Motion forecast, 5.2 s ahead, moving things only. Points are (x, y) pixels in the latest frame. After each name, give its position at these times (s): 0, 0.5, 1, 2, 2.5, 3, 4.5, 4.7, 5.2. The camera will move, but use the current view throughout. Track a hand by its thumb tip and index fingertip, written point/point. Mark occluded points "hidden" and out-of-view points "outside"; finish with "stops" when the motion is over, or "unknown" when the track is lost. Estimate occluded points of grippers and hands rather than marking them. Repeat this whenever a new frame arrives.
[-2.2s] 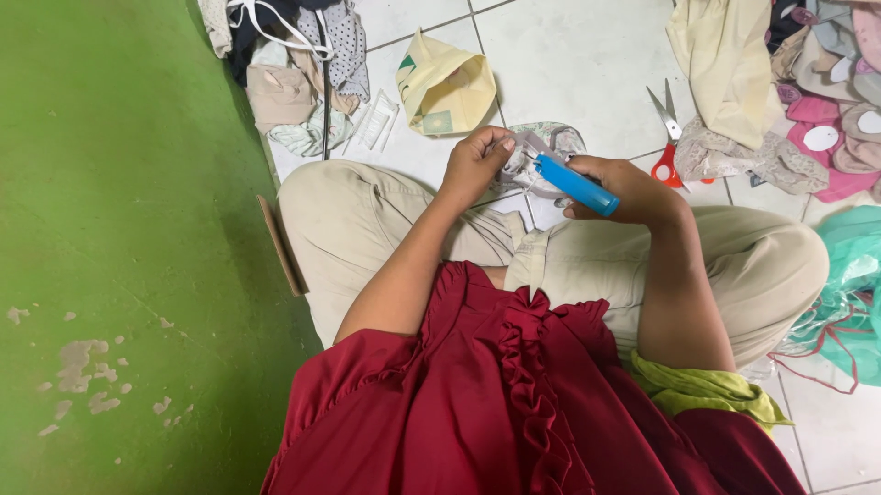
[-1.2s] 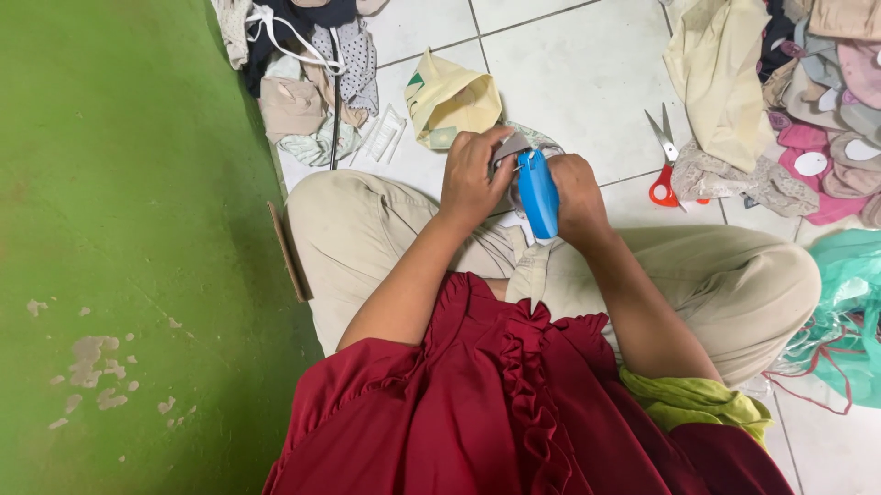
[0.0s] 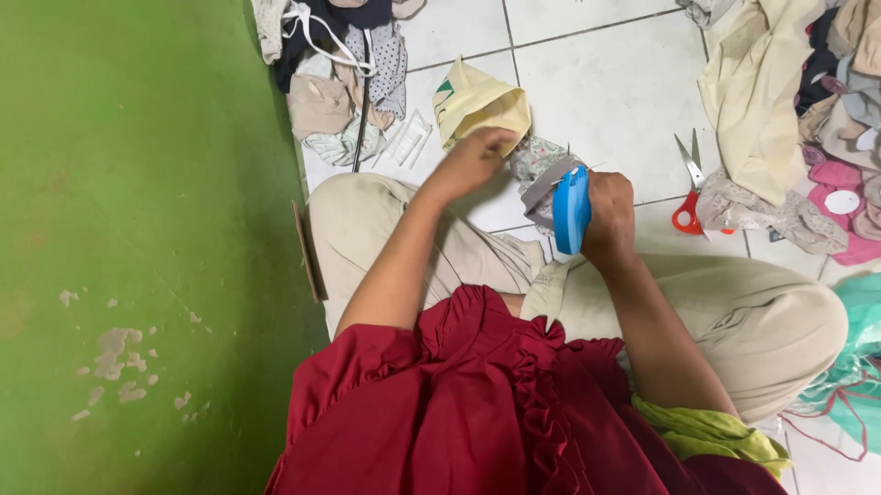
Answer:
blue tagging gun: (570, 209) (561, 188) (556, 187) (564, 193) (565, 227) (572, 232) (629, 203) stops
floral underwear with gray waistband: (542, 176) (540, 147) (534, 151) (533, 172) (547, 190) (558, 189) (583, 165) stops
round paper tag: hidden hidden hidden hidden (524, 145) (529, 156) (586, 197) (587, 198) (576, 199)
left hand: (494, 158)/(521, 137) (496, 107)/(499, 101) (500, 109)/(494, 115) (505, 109)/(494, 113) (511, 152)/(513, 136) (520, 159)/(519, 157) (577, 210)/(577, 208) (579, 213)/(579, 210) (566, 202)/(568, 197)
right hand: (559, 195)/(572, 171) (566, 169)/(569, 153) (556, 178)/(564, 155) (558, 191)/(575, 162) (554, 220)/(568, 192) (555, 227)/(570, 199) (579, 205)/(599, 192) stops

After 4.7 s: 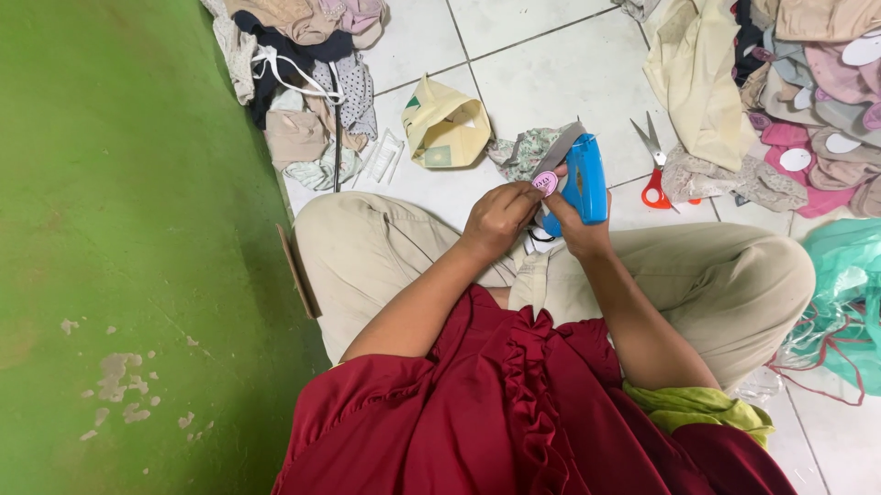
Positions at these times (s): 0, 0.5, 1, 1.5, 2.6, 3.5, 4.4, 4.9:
blue tagging gun: (586, 180) (584, 179) (579, 181) (572, 187) (549, 182) (555, 196) (537, 214) (547, 203)
floral underwear with gray waistband: (537, 153) (534, 153) (532, 164) (529, 169) (513, 158) (523, 180) (530, 170) (517, 164)
round paper tag: (545, 182) (536, 185) (500, 159) (451, 163) hidden hidden hidden (451, 185)
left hand: (540, 196)/(540, 194) (528, 188)/(529, 183) (492, 170)/(490, 163) (441, 164)/(447, 155) (459, 113)/(456, 117) (490, 160)/(490, 153) (501, 173)/(502, 163) (513, 187)/(516, 159)
right hand: (541, 189)/(556, 174) (544, 189)/(554, 173) (542, 192)/(551, 175) (543, 191)/(550, 177) (533, 185)/(536, 171) (532, 205)/(536, 188) (520, 223)/(522, 209) (519, 222)/(524, 201)

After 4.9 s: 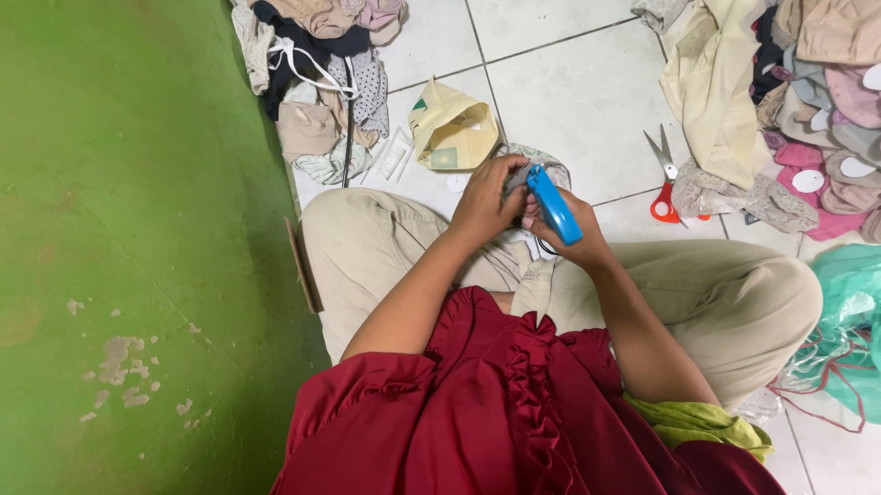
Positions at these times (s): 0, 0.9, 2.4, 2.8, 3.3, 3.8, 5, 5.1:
blue tagging gun: (553, 205) (563, 200) (552, 203) (596, 188) (592, 189) (618, 175) (636, 171) (613, 183)
floral underwear with gray waistband: (526, 165) (525, 175) (513, 181) (520, 186) (530, 192) (547, 195) (565, 191) (562, 192)
round paper tag: hidden hidden hidden (475, 147) (543, 200) (564, 183) hidden hidden
left hand: (520, 188)/(525, 160) (511, 185)/(529, 159) (478, 155)/(482, 144) (473, 153)/(475, 142) (533, 209)/(542, 190) (532, 208)/(541, 189) (561, 215)/(566, 190) (560, 217)/(563, 190)
right hand: (524, 223)/(531, 202) (533, 219)/(534, 203) (531, 226)/(537, 219) (553, 204)/(559, 193) (546, 214)/(559, 193) (575, 197)/(587, 175) (578, 209)/(591, 172) (565, 221)/(580, 182)

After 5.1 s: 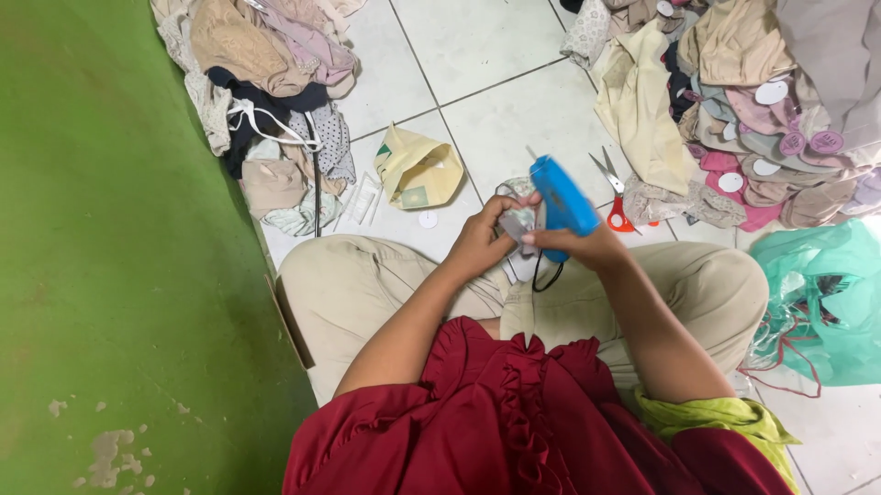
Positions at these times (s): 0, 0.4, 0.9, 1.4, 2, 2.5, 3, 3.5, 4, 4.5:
blue tagging gun: (562, 198) (660, 106) (582, 159) (520, 201) (528, 188) (539, 182) (583, 193) (608, 211) (604, 219) (696, 162)
floral underwear with gray waistband: (518, 210) (566, 190) hidden hidden hidden hidden hidden hidden hidden hidden
beige underwear: (273, 184) (273, 184) (273, 184) (273, 184) (243, 192) (151, 143) (451, 212) (538, 265) (487, 230) (540, 187)
left hand: (520, 233)/(519, 207) (512, 233)/(513, 196) (475, 231)/(479, 230) (320, 180)/(316, 161) (262, 198)/(258, 193) (119, 151)/(120, 136) (469, 192)/(472, 171) (538, 246)/(547, 241) (407, 160)/(418, 144) (444, 184)/(463, 172)
right hand: (523, 238)/(532, 200) (645, 149)/(654, 114) (700, 140)/(707, 127) (521, 212)/(525, 201) (525, 206)/(534, 187) (534, 204)/(548, 181) (545, 216)/(549, 195) (587, 252)/(577, 215) (597, 263)/(577, 216) (652, 195)/(654, 164)

